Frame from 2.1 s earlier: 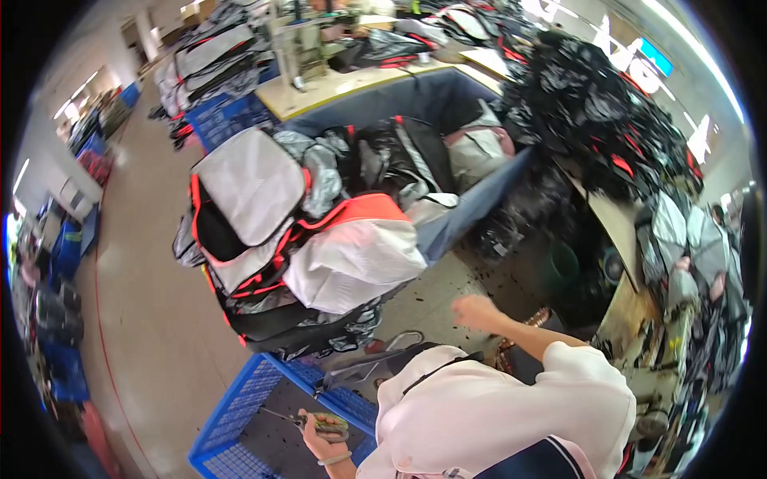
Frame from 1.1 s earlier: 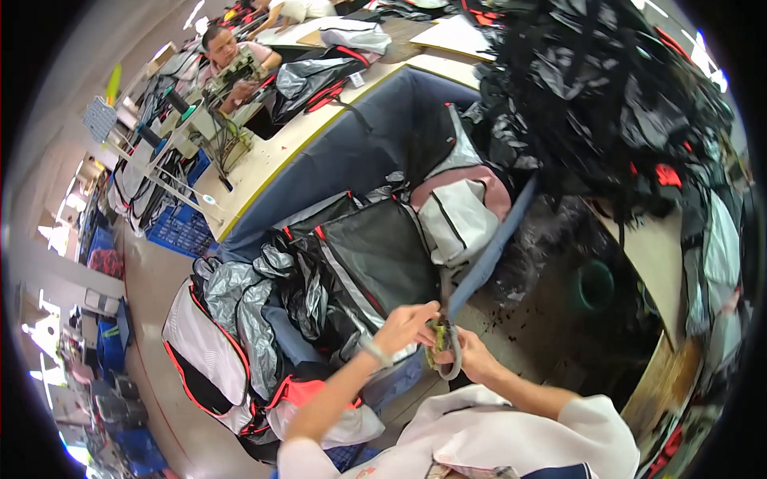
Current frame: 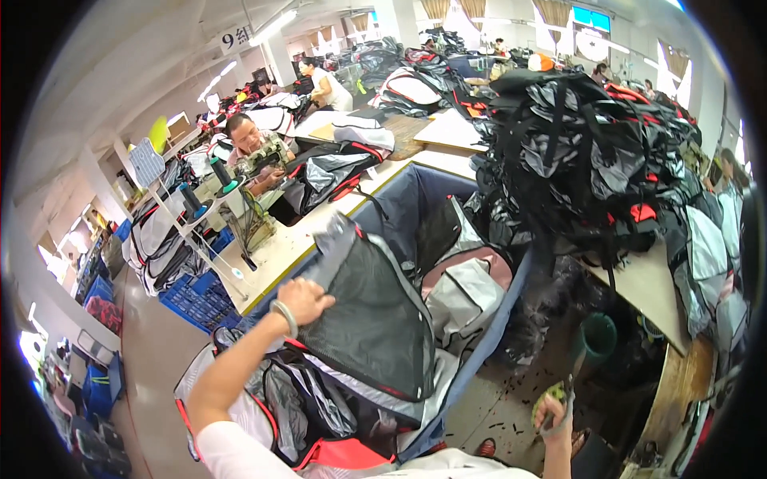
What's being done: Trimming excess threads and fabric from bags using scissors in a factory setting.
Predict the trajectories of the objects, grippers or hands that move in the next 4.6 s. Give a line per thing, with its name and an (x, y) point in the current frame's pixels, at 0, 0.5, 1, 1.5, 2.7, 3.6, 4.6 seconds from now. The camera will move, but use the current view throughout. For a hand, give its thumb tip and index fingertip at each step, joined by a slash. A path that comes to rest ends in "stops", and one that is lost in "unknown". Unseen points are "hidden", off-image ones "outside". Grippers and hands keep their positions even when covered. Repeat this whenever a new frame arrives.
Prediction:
large scissors with green-wrapped handle: (563, 393) (625, 350) (571, 393) (614, 395) (527, 457) (550, 446) (567, 420)
black bag with silver lining and red trim: (366, 321) (438, 290) (478, 321) (530, 357) (527, 373) (525, 370) (525, 358)
left hand: (334, 303)/(315, 301) (554, 258)/(538, 254) (564, 345)/(551, 345) (521, 258)/(495, 261) (517, 286)/(529, 264) (512, 284)/(520, 263) (517, 277)/(528, 256)
right hand: (550, 398)/(551, 403) (601, 374)/(592, 354) (553, 394)/(562, 396) (595, 396)/(602, 398) (514, 462)/(527, 462) (546, 446)/(554, 450) (563, 428)/(572, 422)

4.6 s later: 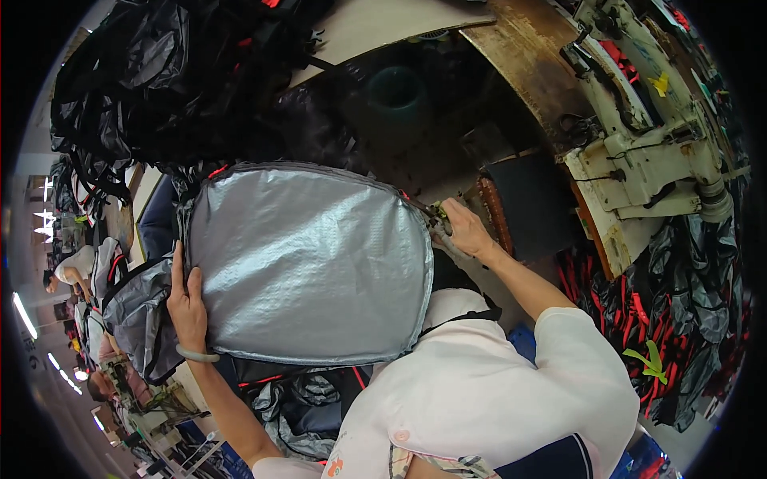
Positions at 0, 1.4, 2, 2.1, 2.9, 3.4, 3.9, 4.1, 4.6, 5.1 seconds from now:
large scissors with green-wrapped handle: (436, 216) (281, 143) (278, 143) (271, 145) (256, 152) (220, 145) (91, 349) (48, 131) (459, 135) (364, 171)
black bag with silver lining and red trim: (307, 263) (284, 249) (282, 245) (284, 246) (281, 249) (286, 257) (248, 407) (217, 404) (317, 328) (327, 345)
left hand: (194, 271)/(178, 243) (211, 190)/(215, 191) (215, 188)/(220, 187) (215, 187)/(220, 187) (212, 195)/(209, 184) (294, 309)/(296, 307) (381, 364)/(374, 363) (403, 369)/(395, 366) (425, 368)/(419, 363) (404, 355)/(399, 352)
right hand: (443, 225)/(443, 211) (301, 147)/(290, 129) (299, 141)/(291, 127) (290, 141)/(284, 129) (273, 139)/(259, 135) (225, 168)/(220, 154) (109, 366)/(95, 350) (96, 231)/(82, 211) (431, 158)/(438, 141) (379, 179)/(366, 155)

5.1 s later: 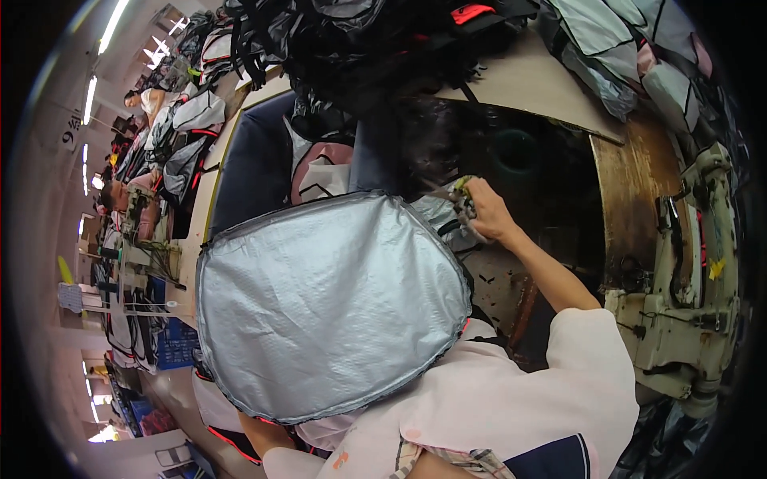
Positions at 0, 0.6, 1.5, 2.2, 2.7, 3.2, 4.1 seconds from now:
large scissors with green-wrapped handle: (455, 198) (434, 205) (252, 211) hidden hidden outside (473, 291)
black bag with silver lining and red trim: (330, 305) (342, 303) (350, 298) (363, 233) (211, 302) outside hidden
black bag with silver lining and red trim: (256, 274) (256, 274) (256, 274) (256, 274) hidden hidden (297, 279)
left hand: (381, 357)/(377, 353) (365, 313)/(362, 311) (238, 273)/(239, 278) (240, 239)/(244, 239) (45, 362)/(51, 371) unknown
right hand: (462, 211)/(466, 187) (433, 213)/(443, 201) (270, 207)/(254, 196) (350, 139)/(340, 134) (248, 171)/(228, 153) outside (465, 298)/(470, 291)

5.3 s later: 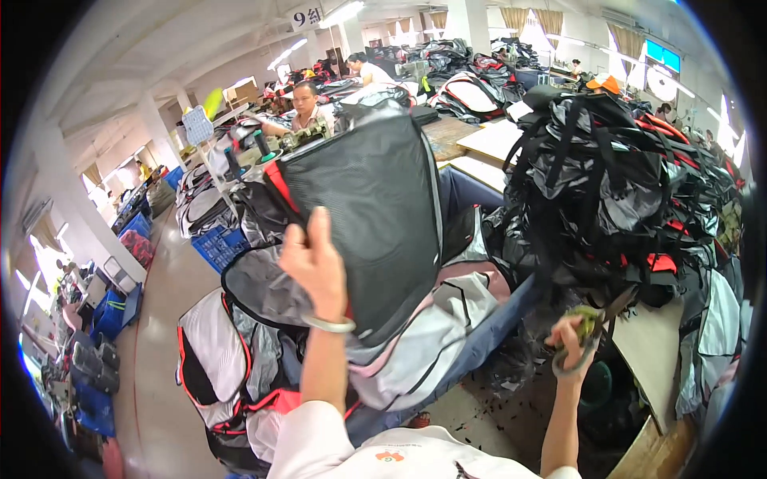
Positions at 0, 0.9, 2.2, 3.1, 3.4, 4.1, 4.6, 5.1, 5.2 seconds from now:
large scissors with green-wrapped handle: (594, 323) (568, 410) hidden (540, 438) (537, 438) (556, 418) (560, 412) (574, 400) (574, 394)
black bag with silver lining and red trim: (366, 245) (473, 344) (506, 352) (432, 344) (432, 345) (441, 352) (444, 354) (451, 358) (452, 358)
left hand: (318, 214)/(313, 254) (519, 336)/(519, 292) (422, 303)/(424, 286) (423, 296)/(423, 276) (427, 293)/(427, 275) (451, 285)/(449, 268) (452, 285)/(451, 268) (452, 278)/(451, 254) (456, 279)/(451, 259)
right hand: (565, 326)/(566, 320) (541, 422)/(556, 411) (586, 395)/(595, 385) (530, 446)/(544, 443) (529, 441)/(537, 443) (548, 426)/(558, 426) (554, 417)/(563, 419) (567, 408)/(576, 404) (567, 404)/(580, 395)

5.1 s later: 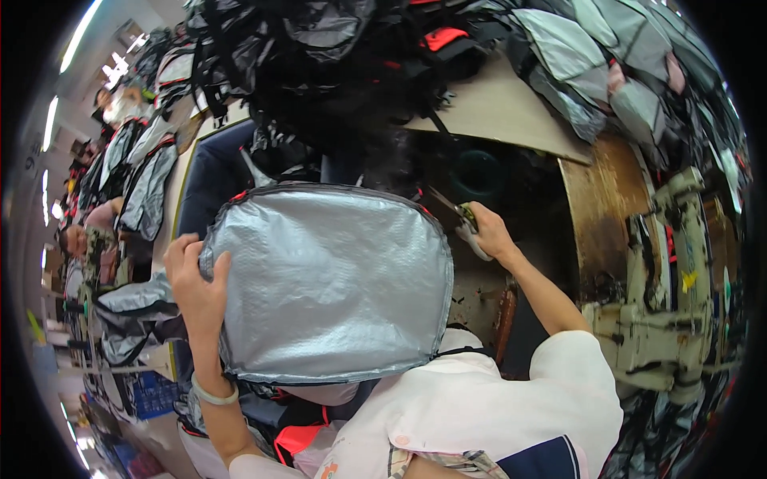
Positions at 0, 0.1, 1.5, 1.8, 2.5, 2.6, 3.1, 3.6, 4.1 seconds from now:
large scissors with green-wrapped handle: (463, 216) (456, 211) (282, 175) (256, 183) (295, 157) (350, 142) (279, 119) (311, 239) (350, 306)
black bag with silver lining and red trim: (328, 283) (329, 281) (309, 280) (311, 283) (317, 281) (299, 292) (139, 280) (317, 356) (206, 315)
left hand: (217, 257)/(197, 241) (220, 254)/(202, 243) (235, 252)/(221, 235) (239, 257)/(227, 241) (229, 261)/(215, 284) (193, 276)/(188, 295) unknown
right hand: (463, 228)/(468, 216) (458, 225)/(462, 207) (299, 174)/(293, 163) (274, 174)/(258, 161) (314, 162)/(300, 147) (353, 162)/(359, 146) (262, 162)/(275, 143) (312, 265)/(304, 245) (345, 326)/(354, 302)

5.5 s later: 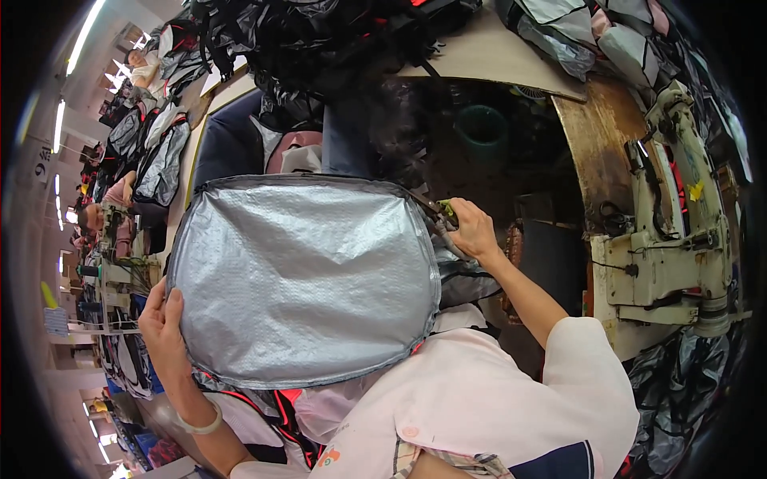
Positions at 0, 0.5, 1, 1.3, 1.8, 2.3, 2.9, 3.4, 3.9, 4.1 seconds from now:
large scissors with green-wrapped handle: (439, 212) (437, 187) (262, 147) (258, 157) (284, 153) (319, 148) outside (312, 426) (414, 154) (476, 169)
black bag with silver lining and red trim: (302, 278) (301, 268) (292, 263) (290, 263) (313, 248) (241, 307) outside outside hidden hidden
left hand: (175, 292)/(174, 276) (180, 278)/(177, 262) (191, 273)/(190, 258) (194, 270)/(193, 258) (201, 261)/(196, 266) (135, 474)/outside unknown
right hand: (440, 224)/(449, 209) (431, 202)/(443, 182) (285, 148)/(269, 130) (273, 153)/(260, 143) (318, 152)/(313, 148) (262, 156)/(253, 146) outside (325, 432)/(309, 428) (403, 153)/(410, 150) (465, 172)/(473, 168)

